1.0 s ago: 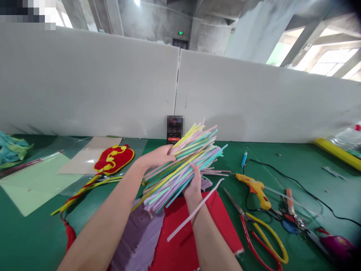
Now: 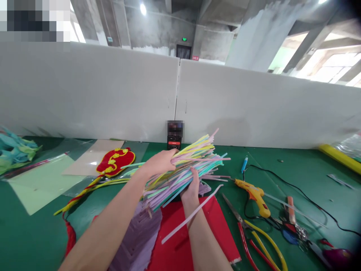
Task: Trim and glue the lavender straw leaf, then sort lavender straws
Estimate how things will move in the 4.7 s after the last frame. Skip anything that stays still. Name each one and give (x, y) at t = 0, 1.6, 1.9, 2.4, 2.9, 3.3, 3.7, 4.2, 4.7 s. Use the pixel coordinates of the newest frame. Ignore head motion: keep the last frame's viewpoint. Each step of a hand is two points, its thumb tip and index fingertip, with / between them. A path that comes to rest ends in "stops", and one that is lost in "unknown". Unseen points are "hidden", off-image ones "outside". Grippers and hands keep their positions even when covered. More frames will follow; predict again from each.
large bundle of pastel pipe cleaners: (185, 175) (189, 178) (187, 178) (187, 176) (194, 168) (191, 169) (187, 159) (187, 161) (186, 163)
small bunch of pastel pipe cleaners: (182, 155) (174, 147) stops
left hand: (173, 166)/(180, 154) (177, 169)/(173, 175) (171, 172)/(175, 173) (178, 189)/(182, 170) (175, 179)/(181, 166) (176, 179)/(176, 168) (173, 172)/(175, 157) (170, 175)/(175, 159) (173, 160)/(178, 155)

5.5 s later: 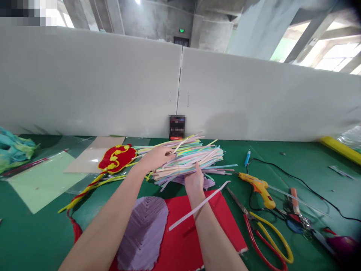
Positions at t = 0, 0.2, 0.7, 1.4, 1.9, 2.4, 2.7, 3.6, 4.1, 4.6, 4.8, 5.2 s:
single lavender pipe cleaner: (200, 205) (200, 205) (200, 205) (200, 205) (200, 205) (200, 205) (200, 205) (200, 205) (200, 205) (200, 205) (200, 205) (208, 207)
few lavender pipe cleaners: hidden hidden hidden hidden hidden hidden hidden (179, 147) (156, 151) (166, 192) (160, 200) (173, 192)
left hand: (176, 154)/(175, 156) (171, 152)/(173, 151) (165, 152)/(169, 148) (168, 155)/(169, 155) (166, 156)/(168, 154) (165, 152)/(166, 152) (164, 153)/(166, 153) (161, 146)/(162, 147) (127, 154)/(131, 156) (126, 216)/(134, 211) (124, 228)/(132, 222) (182, 227)/(185, 229)
right hand: (198, 160)/(193, 155) (198, 161)/(194, 156) (197, 162)/(195, 157) (197, 161)/(194, 156) (197, 162)/(194, 156) (197, 161)/(193, 156) (198, 161)/(193, 156) (197, 161)/(193, 157) (197, 161)/(193, 157) (197, 163)/(191, 161) (196, 163)/(192, 162) (197, 162)/(194, 163)

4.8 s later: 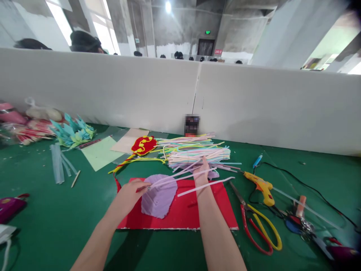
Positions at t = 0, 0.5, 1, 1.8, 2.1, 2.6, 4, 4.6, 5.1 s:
single lavender pipe cleaner: (205, 185) (207, 186) (185, 181) stops
few lavender pipe cleaners: (172, 178) (186, 167) stops
bunch of lavender pipe cleaners: hidden hidden hidden hidden hidden hidden (206, 152) (206, 139) (208, 133)
left hand: (148, 187)/(152, 186) (186, 196)/(188, 199) (145, 178)/(148, 175) (193, 157)/(194, 154) (195, 156)/(195, 155) (197, 152)/(198, 153) (196, 157)/(194, 156) (200, 141)/(200, 146) (186, 138)/(184, 145)

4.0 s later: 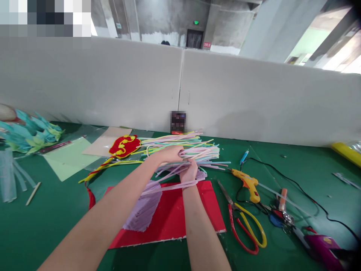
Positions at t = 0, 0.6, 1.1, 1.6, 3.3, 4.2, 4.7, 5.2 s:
bunch of lavender pipe cleaners: (193, 152) (193, 139) (193, 132) (167, 187) stops
pair of lavender pipe cleaners: hidden hidden hidden hidden hidden (194, 150) (196, 112) (178, 169)
left hand: (182, 159)/(181, 157) (186, 141)/(186, 146) (168, 140)/(166, 148) (139, 198)/(143, 195) (179, 151)/(179, 153) (180, 151)/(182, 153) (182, 137)/(184, 137) (153, 176)/(154, 180)

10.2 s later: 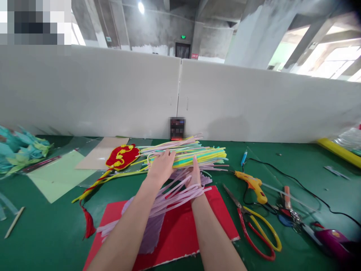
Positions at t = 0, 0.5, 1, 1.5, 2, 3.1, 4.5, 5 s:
left hand: (174, 169)/(175, 156) (181, 166)/(176, 162) (181, 166)/(179, 156) (179, 165)/(179, 156) (179, 161)/(179, 155) (176, 159)/(177, 155) (172, 160)/(176, 157) (181, 169)/(181, 157)

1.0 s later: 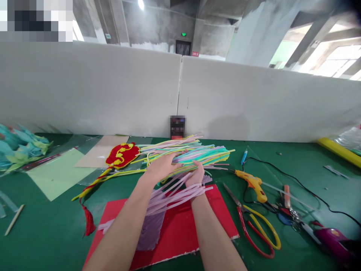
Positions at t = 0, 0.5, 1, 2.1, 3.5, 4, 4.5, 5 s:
left hand: (181, 164)/(180, 155) (179, 164)/(179, 155) (179, 160)/(179, 154) (176, 158)/(178, 153) (172, 158)/(176, 155) (181, 167)/(181, 155) (179, 163)/(178, 155) (176, 159)/(177, 150)
right hand: (195, 160)/(189, 153) (192, 156)/(190, 151) (190, 157)/(191, 155) (192, 164)/(191, 164) (193, 159)/(191, 157) (196, 155)/(191, 151) (187, 160)/(191, 154) (187, 162)/(191, 155)

